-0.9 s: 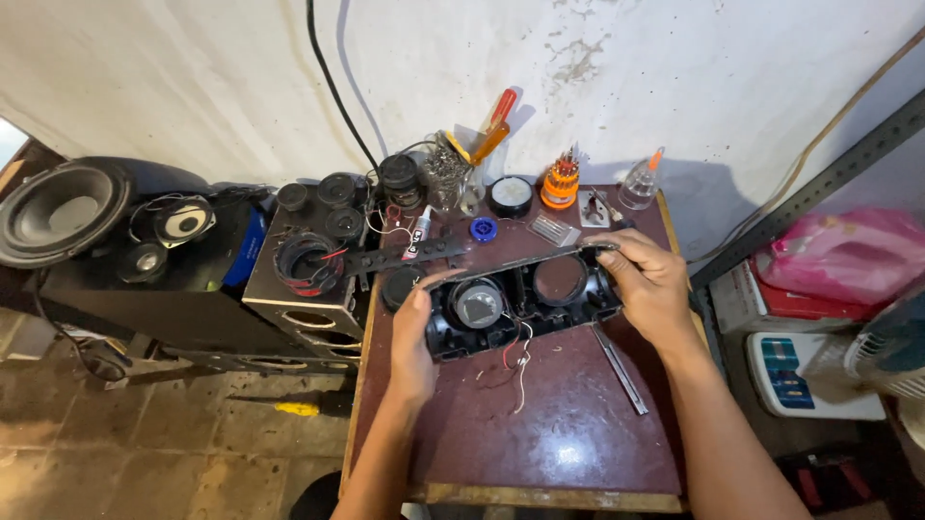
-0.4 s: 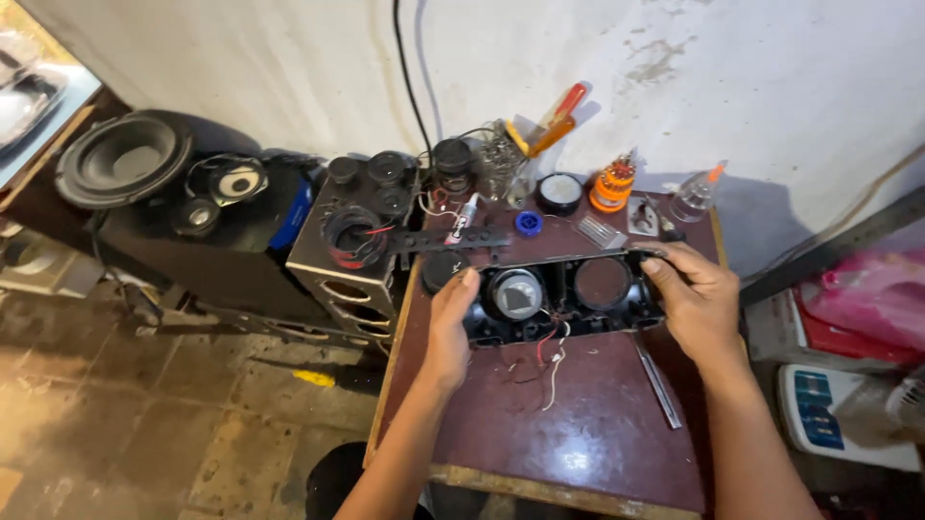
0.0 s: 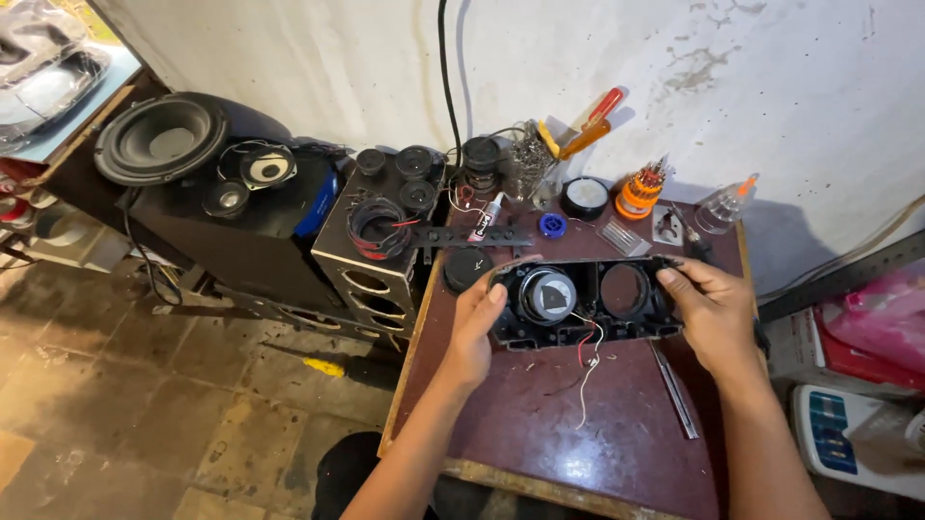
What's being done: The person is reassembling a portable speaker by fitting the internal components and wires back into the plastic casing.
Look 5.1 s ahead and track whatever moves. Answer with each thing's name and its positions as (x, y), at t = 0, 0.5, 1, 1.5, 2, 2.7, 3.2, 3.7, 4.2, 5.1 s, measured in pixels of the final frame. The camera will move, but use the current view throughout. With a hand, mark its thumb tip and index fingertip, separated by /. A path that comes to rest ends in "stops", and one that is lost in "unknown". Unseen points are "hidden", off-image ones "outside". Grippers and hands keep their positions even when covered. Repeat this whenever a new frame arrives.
black plastic speaker casing with driver and wires: (585, 300) (582, 305) (582, 307) (542, 262) (498, 239) (552, 268) (571, 284) (579, 311) (542, 282) (511, 251)
slim metal utility knife: (675, 393) (675, 393) (675, 393) (675, 393) (636, 358) hidden hidden hidden hidden (606, 288)
left hand: (509, 274)/(533, 265) (525, 334)/(540, 253) (528, 329)/(541, 255) (483, 273)/(478, 243) (437, 279)/(433, 244) (498, 294)/(490, 251) (509, 312)/(504, 267) (533, 324)/(530, 278) (477, 311)/(480, 262) (454, 289)/(449, 249)
right hand: (671, 272)/(665, 262) (662, 279)/(654, 274) (664, 270)/(659, 263) (686, 269)/(679, 277) (642, 376)/(651, 371) (597, 296)/(607, 325) (607, 295)/(620, 327) (717, 261)/(652, 315) (604, 315)/(603, 308) (665, 172)/(659, 179)

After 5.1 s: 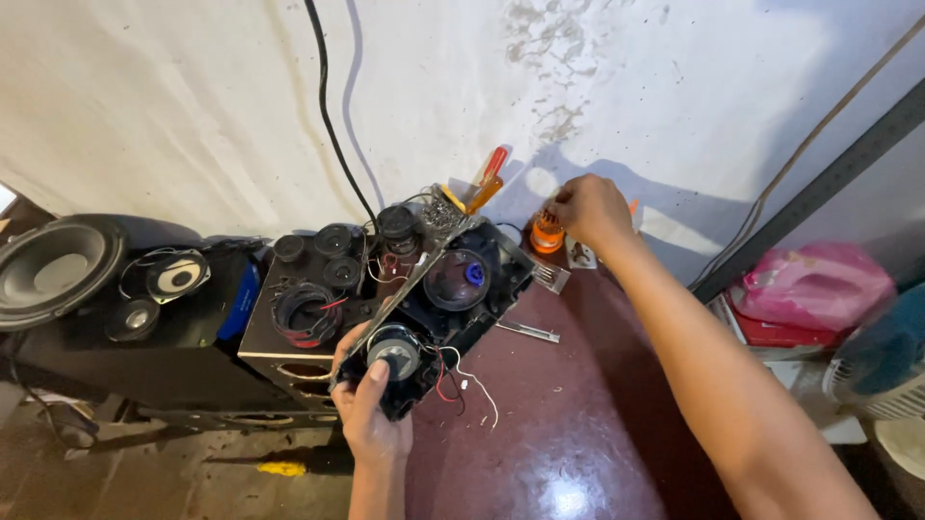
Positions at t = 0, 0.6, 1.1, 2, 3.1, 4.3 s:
black plastic speaker casing with driver and wires: (431, 315) (432, 316) (444, 321) (456, 326) (459, 327) (494, 362)
left hand: (381, 367)/(371, 325) (384, 365)/(374, 323) (391, 369)/(385, 327) (393, 359)/(399, 326) (385, 352)/(397, 314) (431, 363)/(449, 333)
right hand: (560, 207)/(558, 214) (557, 214)/(559, 227) (554, 210)/(556, 214) (551, 213)/(557, 214) (549, 205)/(554, 204) (646, 325)/(656, 304)

